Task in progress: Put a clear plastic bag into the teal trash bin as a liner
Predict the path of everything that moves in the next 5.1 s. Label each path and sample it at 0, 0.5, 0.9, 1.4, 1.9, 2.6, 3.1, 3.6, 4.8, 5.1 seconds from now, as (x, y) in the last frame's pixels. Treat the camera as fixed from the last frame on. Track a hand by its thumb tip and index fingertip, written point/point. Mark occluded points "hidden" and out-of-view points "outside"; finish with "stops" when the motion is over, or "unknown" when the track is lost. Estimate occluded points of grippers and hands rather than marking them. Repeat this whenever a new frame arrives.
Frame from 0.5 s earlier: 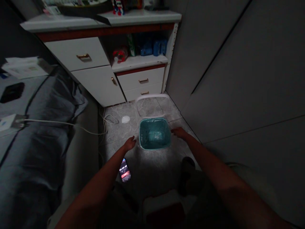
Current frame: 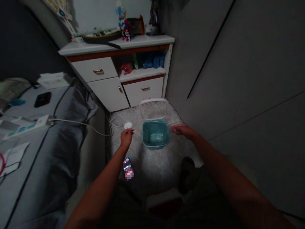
clear plastic bag: (154, 134) (151, 132) (156, 146) (163, 173) (157, 168) (157, 158) (157, 156) (153, 149) (158, 160) (158, 160)
white trash bin rim ring: (153, 108) (153, 108) (153, 108) (153, 108) (153, 108) (153, 108) (153, 108) (153, 108) (156, 134) (156, 134)
left hand: (131, 130)/(134, 130) (117, 123)/(119, 121) (103, 135)/(107, 123) (97, 142)/(100, 126) (131, 142)/(132, 138) (131, 145)/(132, 140) (139, 140)/(139, 139) (136, 137)/(136, 136) (142, 146)/(139, 150) (145, 136)/(137, 143)
right hand: (174, 128)/(171, 128) (182, 115)/(177, 113) (202, 121)/(193, 112) (212, 125)/(204, 116) (181, 140)/(181, 137) (180, 136)/(179, 136) (180, 132)/(180, 132) (165, 110)/(165, 105) (171, 147)/(175, 151) (168, 145)/(176, 149)

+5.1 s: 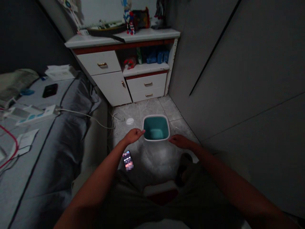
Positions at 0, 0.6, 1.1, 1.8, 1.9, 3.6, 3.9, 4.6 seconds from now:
clear plastic bag: (157, 151) (157, 151) (157, 151) (154, 151) (153, 149) (153, 145) (156, 138) (159, 130)
white trash bin rim ring: (156, 128) (156, 128) (156, 128) (156, 128) (155, 127) (154, 107) stops
left hand: (145, 130)/(137, 136) (112, 73)/(126, 93) (131, 94)/(126, 101) (138, 133)/(134, 132) (137, 133)/(135, 130) (115, 98)/(120, 101) unknown
right hand: (167, 139)/(174, 144) (184, 77)/(178, 96) (167, 99)/(172, 105) (163, 141)/(163, 141) (164, 139)/(163, 138) unknown

